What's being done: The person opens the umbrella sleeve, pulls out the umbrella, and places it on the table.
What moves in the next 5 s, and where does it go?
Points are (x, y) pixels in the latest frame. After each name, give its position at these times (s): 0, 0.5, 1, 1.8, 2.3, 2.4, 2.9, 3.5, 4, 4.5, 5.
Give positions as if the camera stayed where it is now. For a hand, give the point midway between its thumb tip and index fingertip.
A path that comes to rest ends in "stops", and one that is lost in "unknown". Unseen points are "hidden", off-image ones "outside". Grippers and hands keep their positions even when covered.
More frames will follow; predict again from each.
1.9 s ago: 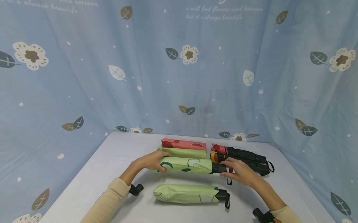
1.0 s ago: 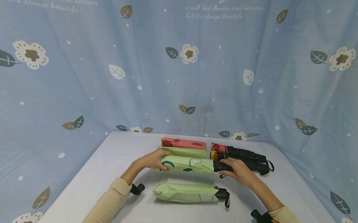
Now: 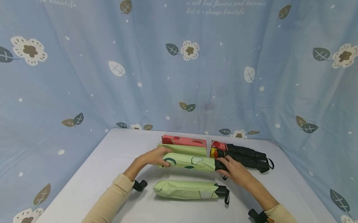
black folded umbrella with yellow tip: (221, 165) (222, 164) (223, 164) (228, 163) (230, 163) (231, 162) (233, 163) (236, 164) (237, 166) (238, 167) (240, 168)
left hand: (170, 164) (172, 164) (170, 165) (168, 161) (168, 161) (168, 160) (167, 159) (167, 159) (166, 158) (166, 157) (164, 155)
right hand: (216, 167) (220, 166) (225, 166) (236, 166) (241, 166) (242, 167) (247, 167) (252, 170) (256, 172) (257, 172) (260, 174)

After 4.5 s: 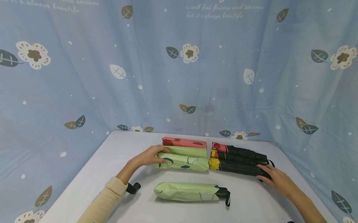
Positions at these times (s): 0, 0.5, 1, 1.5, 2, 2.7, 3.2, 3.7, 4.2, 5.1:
light green umbrella sleeve with white patch: (186, 191) (186, 191) (186, 191) (186, 191) (186, 191) (186, 191) (187, 191) (188, 191) (188, 186) (189, 180)
black folded umbrella with pink tip: (223, 193) (223, 193) (223, 193) (223, 193) (223, 193) (223, 193) (222, 193) (224, 192) (225, 188) (228, 182)
left hand: (167, 158) (165, 157) (164, 156) (167, 163) (171, 177) (175, 190) (174, 190) (174, 192) (170, 187) (172, 184)
right hand: (258, 174) (260, 176) (254, 171) (242, 174) (233, 178) (226, 184) (221, 191) (218, 197) (218, 193) (226, 186)

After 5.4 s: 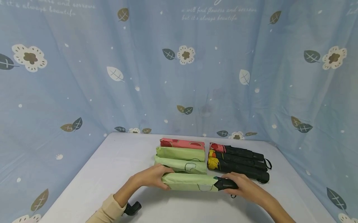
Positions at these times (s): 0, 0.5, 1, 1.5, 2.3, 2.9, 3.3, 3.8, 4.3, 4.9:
light green umbrella sleeve with white patch: (188, 182) (187, 182) (186, 180) (186, 179) (184, 178) (180, 176) (179, 174) (178, 175) stops
black folded umbrella with pink tip: (225, 184) (224, 185) (223, 181) (226, 180) (230, 178) (235, 178) (237, 177) (238, 178) (240, 181) (242, 182)
left hand: (171, 186) (170, 185) (169, 182) (170, 179) (167, 179) (162, 177) (161, 176) stops
right hand: (221, 187) (218, 186) (221, 182) (228, 180) (238, 181) (250, 181) (255, 181) (259, 183) (261, 186) (262, 186)

